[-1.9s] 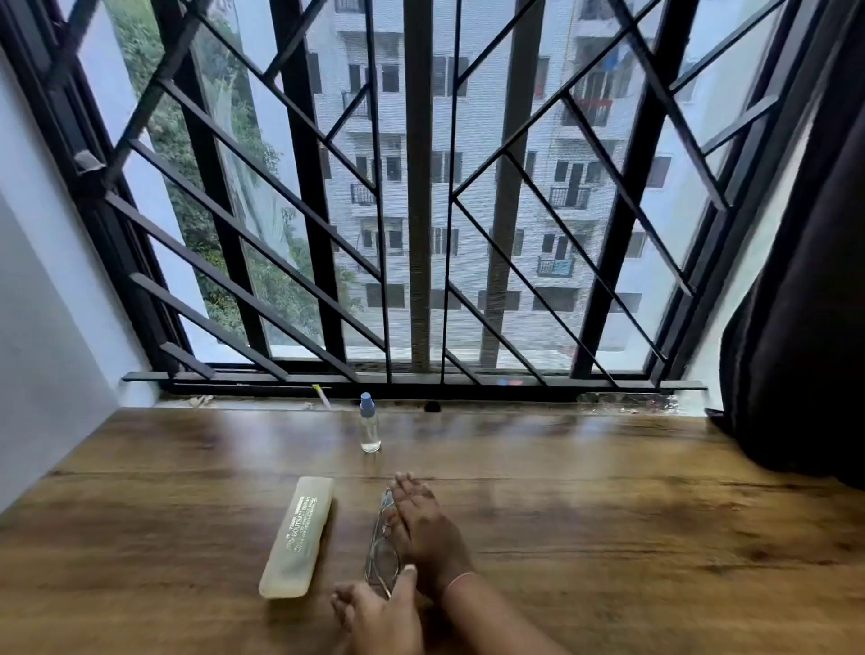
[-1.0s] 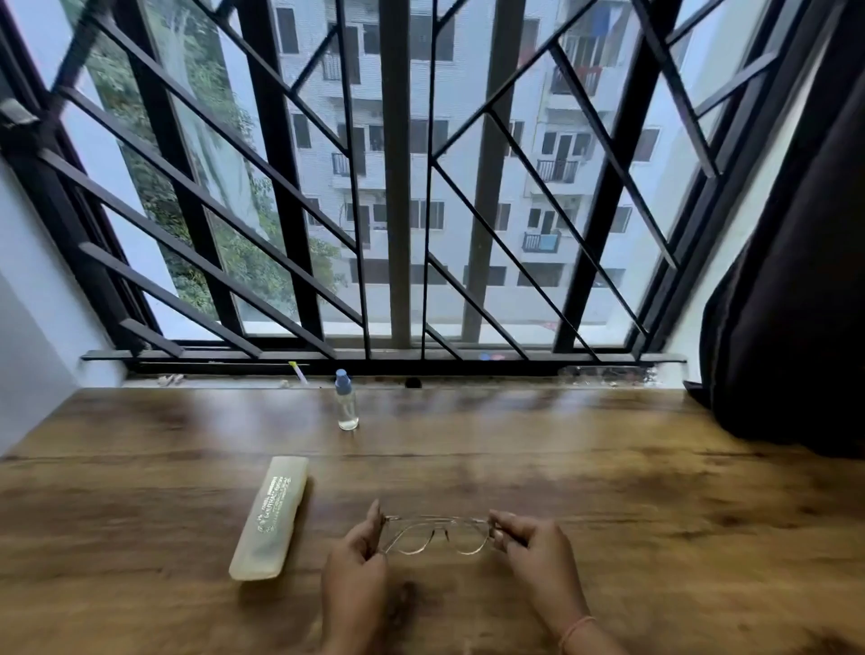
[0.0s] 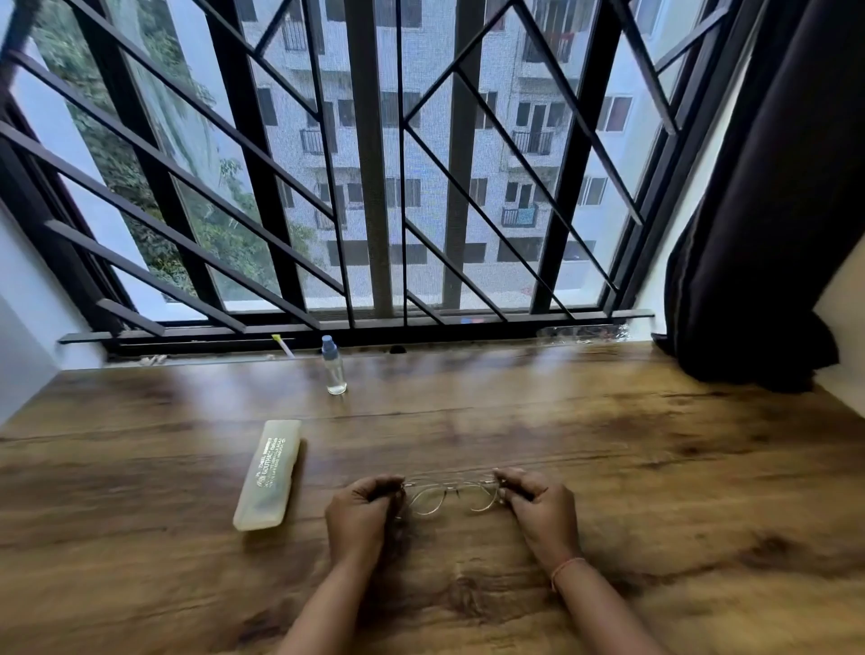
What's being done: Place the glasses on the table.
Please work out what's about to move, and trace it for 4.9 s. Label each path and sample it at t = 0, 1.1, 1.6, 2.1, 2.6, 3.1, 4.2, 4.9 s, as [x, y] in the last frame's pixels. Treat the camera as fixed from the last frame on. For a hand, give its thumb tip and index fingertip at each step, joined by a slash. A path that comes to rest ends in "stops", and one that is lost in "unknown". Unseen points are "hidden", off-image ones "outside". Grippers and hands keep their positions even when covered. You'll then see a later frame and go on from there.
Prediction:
wire-rimmed glasses: [451, 496] [455, 485] [464, 459] [446, 471] [452, 484] [443, 476] [426, 468] [431, 469]
left hand: [395, 500]/[401, 482] [406, 507]/[407, 478] [430, 466]/[435, 449] [416, 461]/[419, 471] [421, 468]/[430, 466] [389, 455]/[382, 433] [383, 443]/[376, 421] [378, 441]/[368, 421]
right hand: [505, 495]/[494, 472] [489, 495]/[487, 486] [453, 494]/[457, 468] [490, 474]/[481, 449] [502, 477]/[490, 460] [494, 478]/[482, 452] [436, 442]/[434, 430] [500, 428]/[507, 413]

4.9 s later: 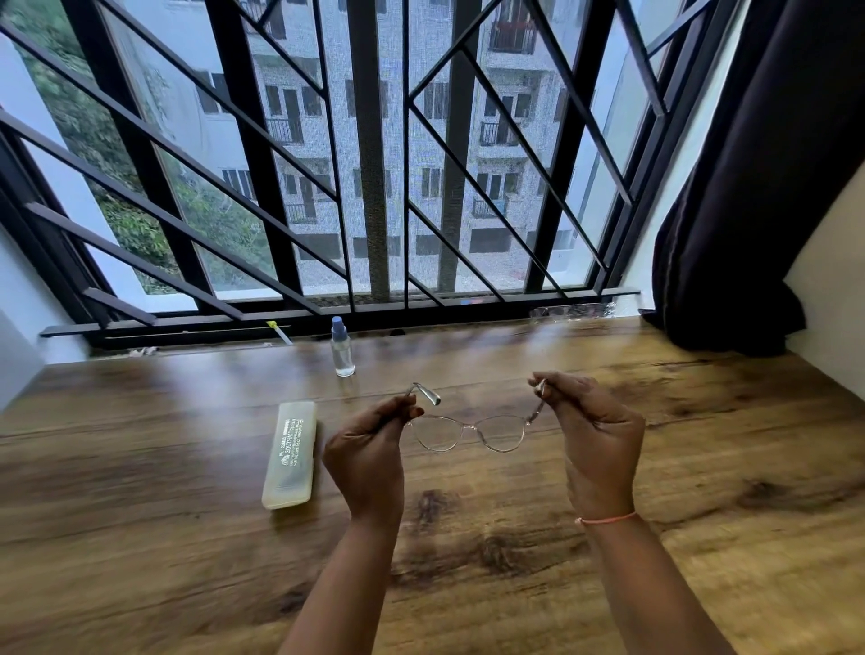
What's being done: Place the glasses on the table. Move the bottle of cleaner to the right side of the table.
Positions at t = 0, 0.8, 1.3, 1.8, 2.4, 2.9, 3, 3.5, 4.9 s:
wire-rimmed glasses: [472, 428] [467, 412] [474, 383] [486, 357] [484, 404] [474, 401] stops
small spray bottle with blue top: [342, 347] [342, 347] [342, 347] [342, 347] [342, 347] [342, 347] [342, 347] [342, 347] [581, 382]
left hand: [411, 409]/[404, 389] [405, 398]/[396, 373] [490, 384]/[463, 366] [484, 410]/[489, 378] [433, 384]/[436, 383] [424, 384]/[431, 385] [422, 385]/[429, 385] [395, 377]/[400, 382] [566, 426]/[597, 387]
right hand: [535, 387]/[543, 370] [529, 409]/[525, 387] [521, 393]/[523, 376] [485, 410]/[487, 400] [529, 397]/[520, 383] [516, 391]/[503, 385] [515, 392]/[503, 385] [511, 375]/[513, 382] [594, 425]/[575, 376]

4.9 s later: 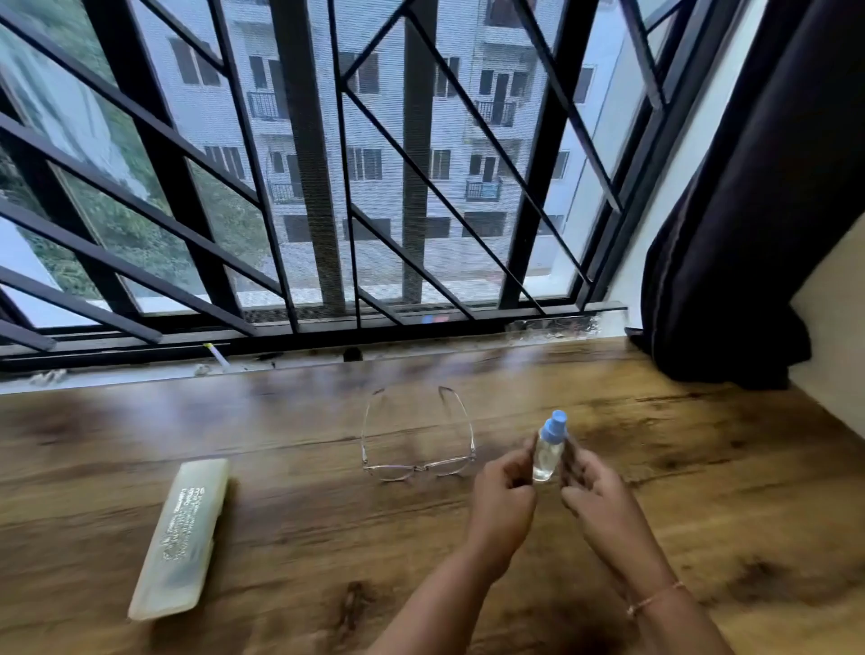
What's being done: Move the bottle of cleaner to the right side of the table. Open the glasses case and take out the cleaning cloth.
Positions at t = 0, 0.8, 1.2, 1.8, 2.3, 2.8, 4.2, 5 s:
small spray bottle with blue top: [549, 447] [554, 467] [549, 474] stops
cream plastic glasses case: [181, 537] [181, 537] [181, 537] [184, 538] [328, 544] [426, 579] [436, 566] [435, 550]
light blue cleaning cloth: hidden hidden hidden hidden hidden hidden [427, 595] [396, 600]
left hand: [528, 505]/[567, 460] [533, 520]/[570, 474] [514, 514]/[544, 477] [241, 576]/[110, 570] [312, 646]/[252, 524] [387, 634]/[357, 508] [378, 618]/[333, 503] [388, 623]/[337, 508]
right hand: [563, 502]/[542, 441] [567, 523]/[551, 456] [573, 496]/[577, 448] [354, 545]/[331, 475] [426, 572]/[408, 503] [484, 611]/[473, 557] [433, 532]/[434, 515] [399, 607]/[413, 616]

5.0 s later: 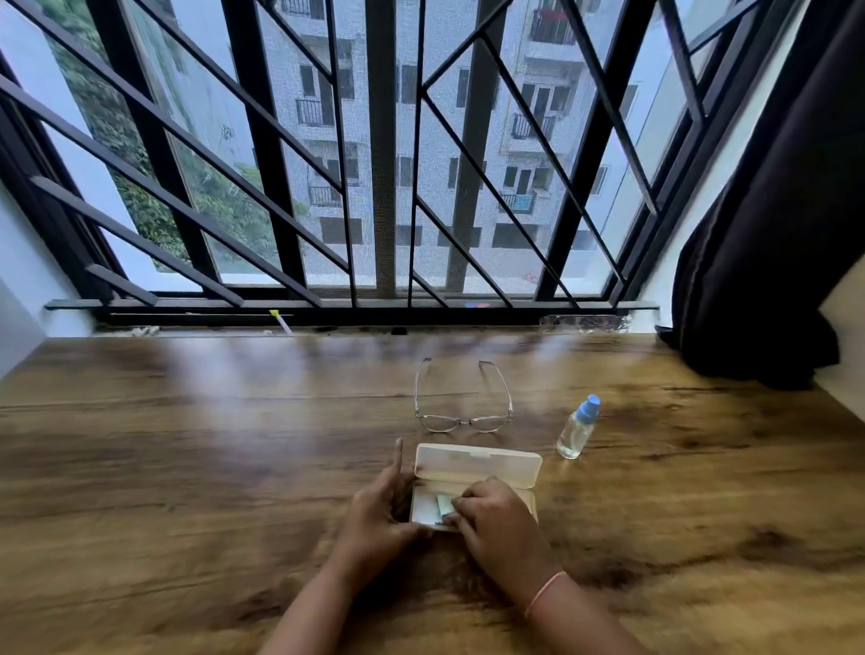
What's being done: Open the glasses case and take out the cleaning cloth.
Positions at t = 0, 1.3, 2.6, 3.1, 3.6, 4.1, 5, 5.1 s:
cream plastic glasses case: [474, 486] [477, 476] [475, 489] [474, 495] [466, 496] [470, 489] [279, 419] [279, 420]
light blue cleaning cloth: [446, 509] hidden [571, 520] [573, 503] stops
left hand: [434, 535]/[392, 445] [442, 529]/[395, 441] [431, 537]/[391, 445] [430, 543]/[415, 471] [436, 541]/[418, 471] [427, 515]/[418, 476] [289, 461]/[246, 448] [298, 462]/[251, 446]
right hand: [445, 522]/[455, 533] [455, 501]/[459, 503] [564, 478]/[559, 489] [525, 461]/[523, 476] [505, 500]/[510, 481] [512, 501]/[515, 492] [303, 382]/[311, 376] [305, 383]/[314, 374]

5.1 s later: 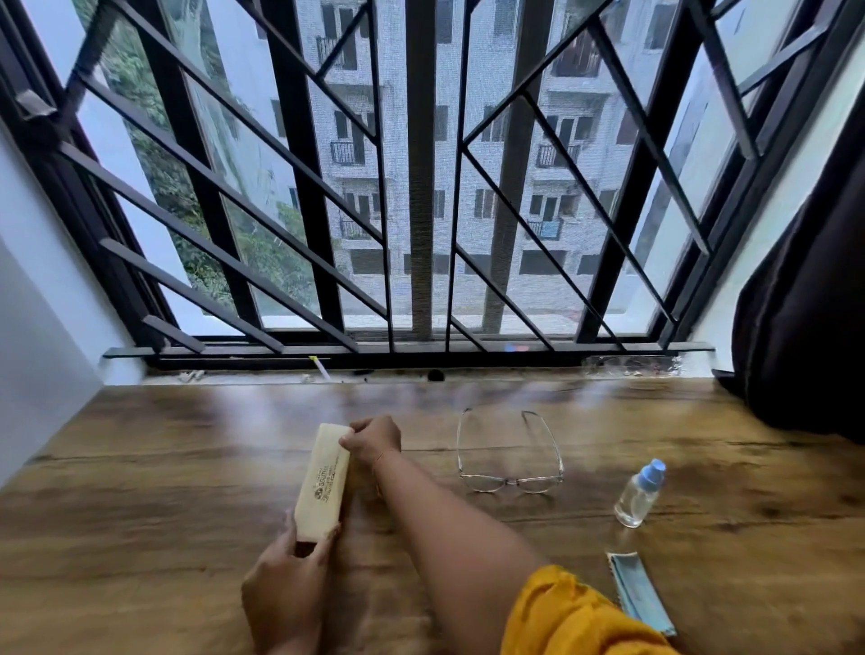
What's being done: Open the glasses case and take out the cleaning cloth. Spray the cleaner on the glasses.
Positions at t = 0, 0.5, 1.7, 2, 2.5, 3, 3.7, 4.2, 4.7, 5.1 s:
wire-rimmed glasses: [511, 475] [511, 475] [510, 476] [513, 473] [537, 374] [548, 346] [539, 340] [540, 340] [548, 332] [544, 325]
small spray bottle with blue top: [639, 494] [639, 494] [639, 494] [639, 494] [639, 494] [639, 493] [650, 449] [759, 452] [671, 405] [590, 376]
left hand: [339, 527]/[292, 507] [342, 529]/[296, 511] [465, 490]/[467, 470] [471, 479]/[475, 463] [471, 356]/[476, 344] [471, 331]/[477, 319] [462, 329]/[469, 318] [459, 332]/[469, 320] [475, 322]/[483, 311] [474, 311]/[484, 299]
right hand: [345, 437]/[353, 427] [339, 450]/[350, 442] [573, 494]/[558, 461] [570, 485]/[560, 459] [606, 380]/[598, 356] [624, 480]/[692, 431] [661, 453]/[676, 391] [770, 431]/[710, 328] [643, 398]/[761, 307] [570, 361]/[631, 300]

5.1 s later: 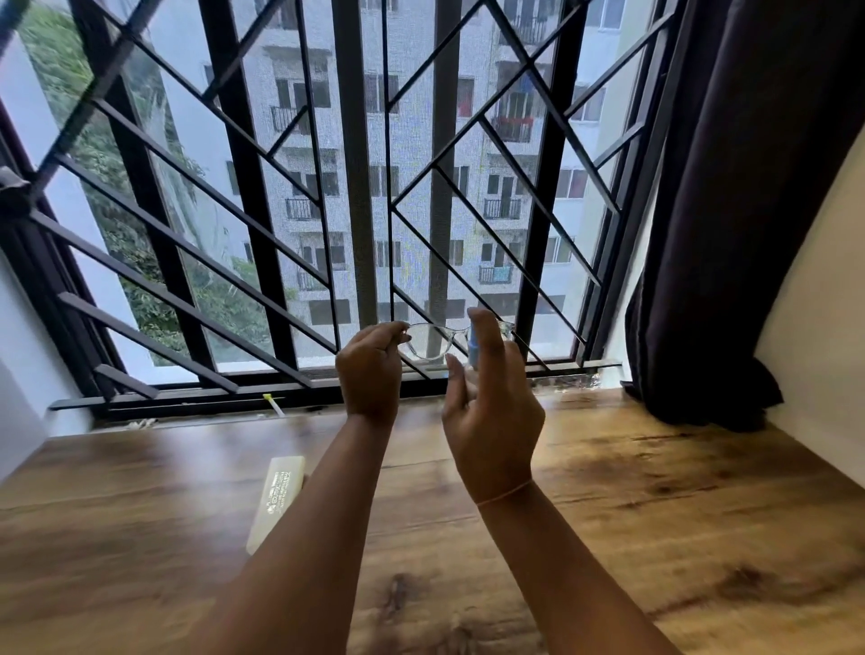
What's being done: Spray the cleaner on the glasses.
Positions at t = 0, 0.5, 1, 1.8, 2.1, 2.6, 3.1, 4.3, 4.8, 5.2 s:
wire-rimmed glasses: [453, 340] [453, 338] [450, 339] [451, 346] [450, 348] [452, 349] [449, 350] [441, 362] [447, 412] [446, 477]
small spray bottle with blue top: [473, 367] [508, 352] [545, 365] [535, 374] [551, 364] [549, 385] [552, 379] [566, 478] [566, 459] [566, 459]
left hand: [398, 332]/[404, 323] [392, 333]/[399, 323] [393, 334]/[399, 327] [387, 341]/[398, 330] [387, 342]/[397, 333] [390, 344]/[398, 334] [386, 347]/[395, 335] [382, 357]/[389, 347] [394, 400]/[397, 387] [403, 481]/[404, 455]
right hand: [456, 357]/[483, 307] [468, 341]/[532, 292] [533, 374]/[575, 295] [528, 381]/[538, 329] [519, 358]/[564, 298] [526, 384]/[548, 330] [526, 368]/[562, 322] [552, 490]/[563, 463] [505, 395]/[497, 398] [487, 471]/[491, 451]

